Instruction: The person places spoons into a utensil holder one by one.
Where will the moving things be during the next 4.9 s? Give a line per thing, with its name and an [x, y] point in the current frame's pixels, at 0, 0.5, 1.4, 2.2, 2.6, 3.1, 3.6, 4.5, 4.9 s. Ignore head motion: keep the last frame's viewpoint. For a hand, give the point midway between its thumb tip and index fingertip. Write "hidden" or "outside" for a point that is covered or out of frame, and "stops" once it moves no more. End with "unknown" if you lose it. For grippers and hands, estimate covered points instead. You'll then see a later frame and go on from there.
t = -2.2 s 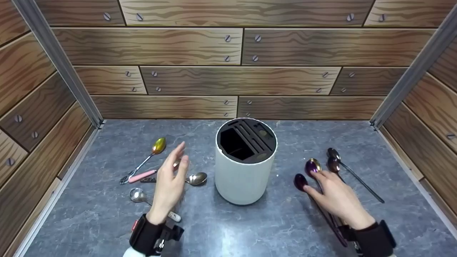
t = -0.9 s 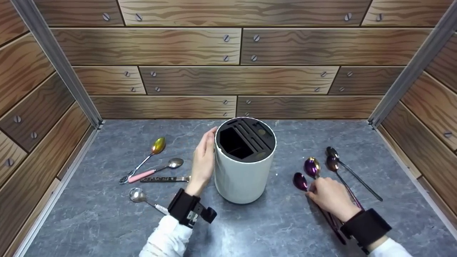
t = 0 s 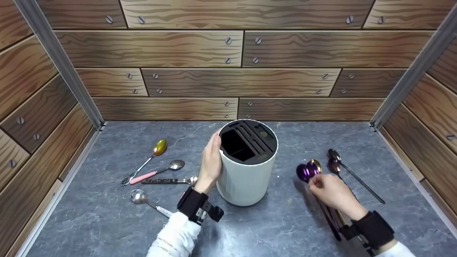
purple metallic spoon: [304, 175] [321, 143] [301, 92] [237, 100] [233, 113] [230, 121] [225, 127] [220, 129] [221, 131]
right hand: [313, 188] [321, 157] [294, 111] [242, 115] [240, 129] [238, 138] [235, 142] stops

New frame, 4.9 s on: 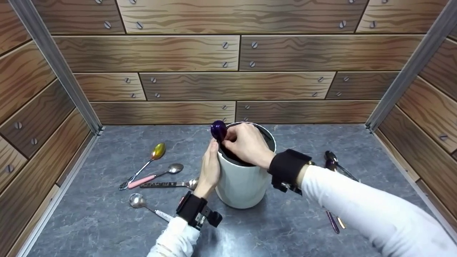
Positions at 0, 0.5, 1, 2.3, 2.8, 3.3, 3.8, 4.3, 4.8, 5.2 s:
purple metallic spoon: [219, 133] [217, 137] [222, 153] stops
purple metallic spoon: [333, 222] [333, 222] [333, 222] [333, 222] [333, 222] [333, 222] [333, 222] [333, 222] [333, 222] [306, 164]
right hand: [230, 145] [229, 145] [231, 146] [292, 139] [320, 156] [322, 159] [316, 169] [316, 185] [318, 189] [320, 190]

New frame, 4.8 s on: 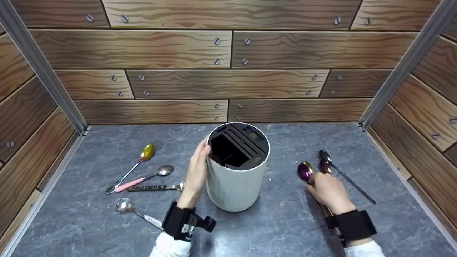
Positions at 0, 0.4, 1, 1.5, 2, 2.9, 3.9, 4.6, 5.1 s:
purple metallic spoon: [305, 173] [305, 173] [298, 173] [301, 162] [313, 153] [331, 150] [363, 142] [324, 118] [294, 112]
right hand: [312, 190] [314, 190] [310, 190] [307, 180] [311, 170] [325, 161] [346, 151] [309, 131] [285, 126]

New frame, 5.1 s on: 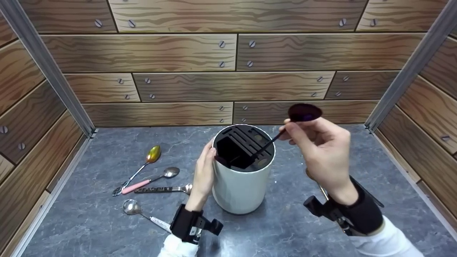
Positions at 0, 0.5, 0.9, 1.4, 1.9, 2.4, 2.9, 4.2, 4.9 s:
purple metallic spoon: [301, 115] [269, 116] [257, 124] [250, 131] [245, 141] [240, 152] [239, 158] [236, 163] hidden
right hand: [291, 129] [266, 130] [259, 140] [254, 146] [250, 155] [248, 163] [246, 167] [246, 170] [262, 164]

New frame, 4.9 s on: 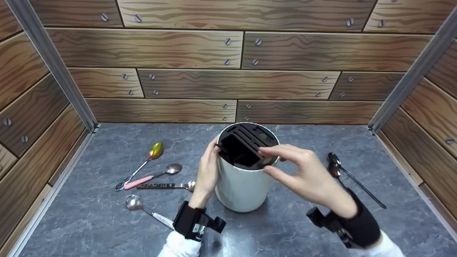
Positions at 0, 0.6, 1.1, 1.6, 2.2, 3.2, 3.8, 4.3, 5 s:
long gold spoon: [316, 170] [316, 170] [316, 170] [316, 170] [316, 170] [316, 172] [309, 173] [309, 161] [317, 149]
right hand: [267, 163] [310, 167] [324, 159] [326, 162] [328, 175] [326, 189] [325, 188] [320, 178] [318, 168]

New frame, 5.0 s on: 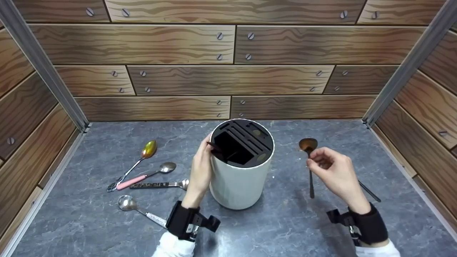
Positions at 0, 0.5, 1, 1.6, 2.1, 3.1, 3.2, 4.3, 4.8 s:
long gold spoon: [308, 146] [314, 147] [317, 149] [339, 157] [340, 164] [301, 111] [289, 111] [247, 128] [237, 139]
right hand: [313, 163] [313, 161] [314, 161] [329, 163] [327, 169] [289, 127] [280, 126] [251, 142] [244, 151]

